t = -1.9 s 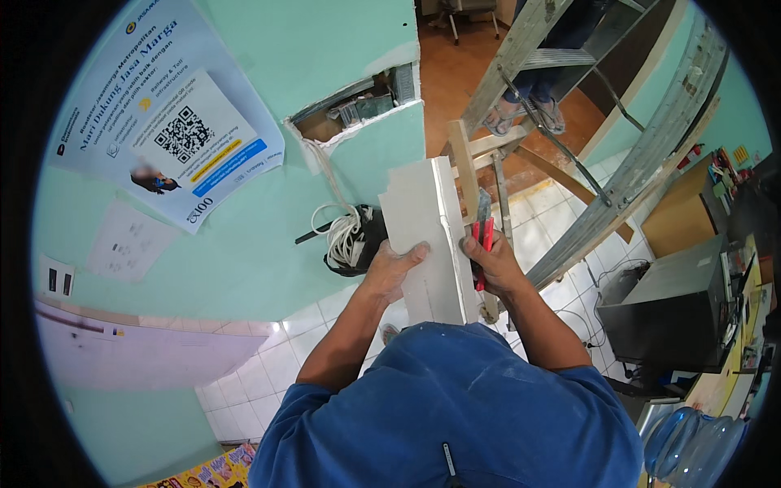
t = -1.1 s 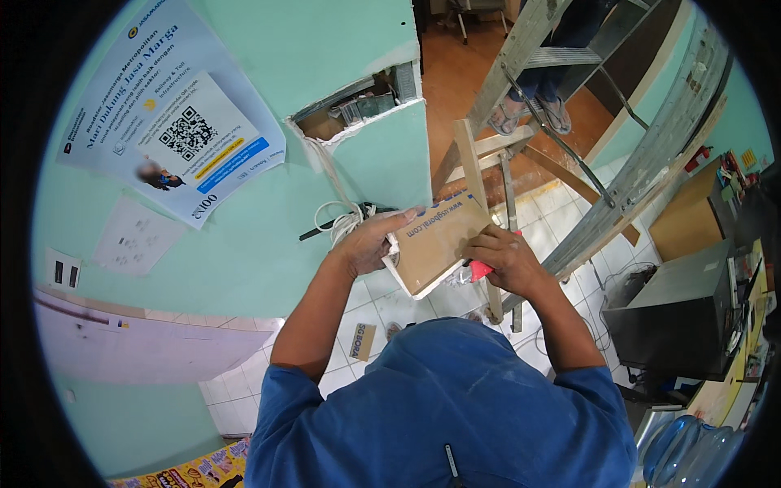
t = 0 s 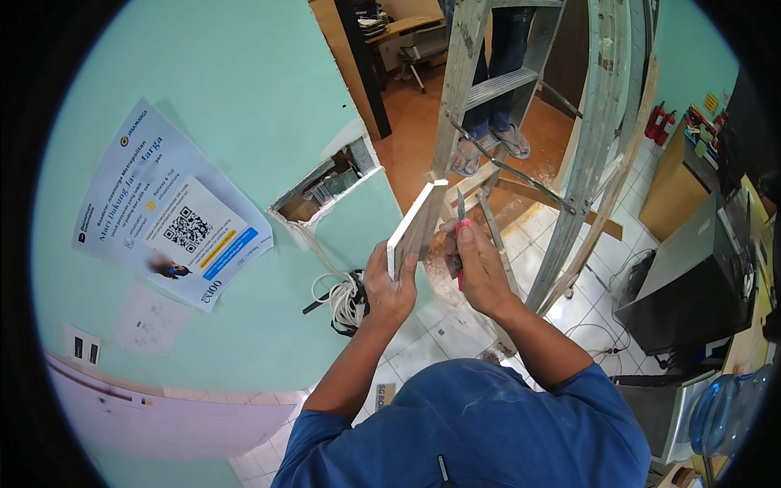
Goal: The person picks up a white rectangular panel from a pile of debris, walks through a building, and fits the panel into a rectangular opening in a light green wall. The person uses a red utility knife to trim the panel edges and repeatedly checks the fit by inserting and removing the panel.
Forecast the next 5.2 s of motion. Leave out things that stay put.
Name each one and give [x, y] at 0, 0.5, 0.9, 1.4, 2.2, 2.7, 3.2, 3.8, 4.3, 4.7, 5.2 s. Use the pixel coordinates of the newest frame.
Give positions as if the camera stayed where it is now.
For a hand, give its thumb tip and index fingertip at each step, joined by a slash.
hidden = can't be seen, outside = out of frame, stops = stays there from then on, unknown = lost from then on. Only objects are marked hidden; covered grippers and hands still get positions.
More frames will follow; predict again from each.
white drywall panel with brown backing: [412, 228] [411, 224] [412, 227] [388, 249] [368, 269] [260, 289] [323, 285] [374, 299] [367, 172] [334, 184] [330, 188]
red utility knife: [461, 224] [450, 214] [447, 215] [418, 271] [442, 246] [465, 245] [419, 305] [421, 255] [430, 162] [396, 153] [397, 157]
narrow drywall strip: [433, 217] [438, 209] [438, 210] [413, 227] [421, 214] [443, 254] hidden hidden hidden hidden hidden
left hand: [413, 253]/[402, 242] [412, 250]/[404, 235] [411, 253]/[403, 239] [391, 275]/[382, 268] [367, 293]/[359, 279] [251, 299]/[264, 290] [292, 292]/[305, 277] [363, 284]/[373, 294] [320, 236]/[304, 233] [292, 220]/[285, 225] [289, 224]/[287, 228]
right hand: [465, 227]/[442, 234] [457, 211]/[432, 225] [454, 217]/[431, 236] [416, 274]/[415, 293] [411, 262]/[418, 248] [439, 247]/[445, 255] [394, 312]/[402, 297] [401, 263]/[409, 260] [410, 155]/[416, 158] [375, 158]/[379, 154] [369, 163]/[380, 153]

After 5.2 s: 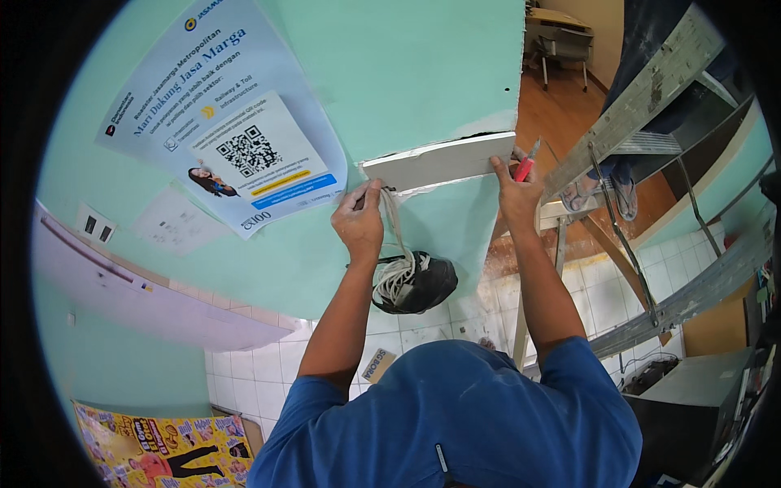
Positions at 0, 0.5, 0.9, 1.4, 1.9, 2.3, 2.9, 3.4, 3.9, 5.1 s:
red utility knife: [526, 166] [533, 166] [533, 166] [535, 164] [530, 168] [524, 147] [518, 145] [516, 147] [516, 152] [522, 163]
left hand: [376, 183]/[370, 184] [375, 183]/[372, 186] [376, 182]/[370, 186] [376, 181]/[371, 195] [372, 177]/[365, 191] [374, 177]/[370, 195] [380, 183]/[371, 195] [418, 152]/[395, 90] [415, 159]/[406, 109] [405, 186]/[370, 143]
right hand: [494, 158]/[508, 151] [501, 156]/[510, 158] [503, 157]/[508, 161] [504, 152]/[512, 163] [496, 154]/[510, 159] [495, 157]/[503, 142] [490, 155]/[495, 137] [487, 159]/[495, 126] [487, 162]/[495, 134] [491, 161]/[504, 143]

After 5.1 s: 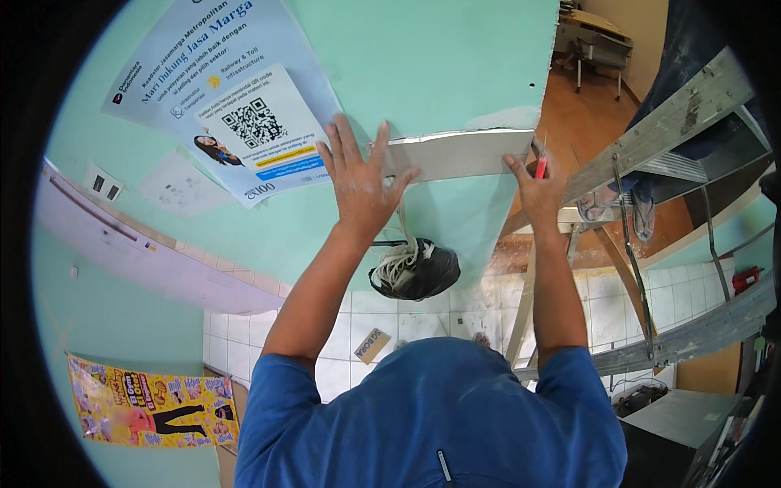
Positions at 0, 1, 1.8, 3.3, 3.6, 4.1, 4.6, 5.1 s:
white drywall panel with brown backing: [458, 155] [458, 204] [419, 287] [369, 342] [379, 358] [365, 379] [361, 400] [356, 415]
red utility knife: [541, 165] [547, 214] [481, 160] [460, 393] [443, 436] [426, 486] [369, 486] [380, 469]
left hand: [414, 172]/[382, 125] [402, 216]/[407, 203] [391, 296]/[384, 287] [349, 332]/[342, 332] [369, 339]/[355, 336] [358, 370]/[342, 366] [361, 394]/[353, 376] [355, 410]/[350, 398]
right hand: [508, 158]/[525, 140] [520, 207]/[526, 194] [463, 158]/[479, 150] [454, 385]/[458, 385] [445, 430]/[445, 429] [430, 483]/[427, 481] [372, 486]/[369, 482] [382, 469]/[377, 465]

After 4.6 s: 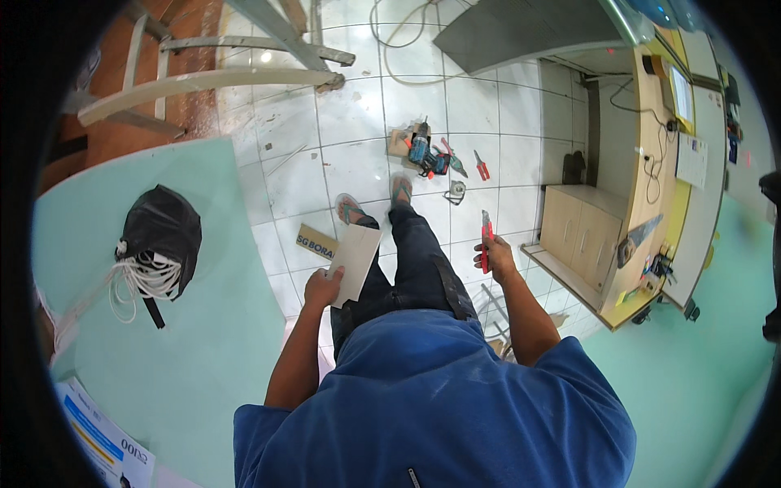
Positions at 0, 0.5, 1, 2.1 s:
white drywall panel with brown backing: [354, 264] [388, 259] [379, 256] [383, 251]
red utility knife: [486, 239] [467, 220] [439, 200] [421, 176]
left hand: [342, 267]/[327, 277] [379, 264]/[365, 270] [373, 260]/[363, 270] [375, 259]/[367, 265]
right hand: [485, 235]/[481, 238] [467, 217]/[462, 223] [438, 197]/[436, 205] [418, 177]/[425, 171]

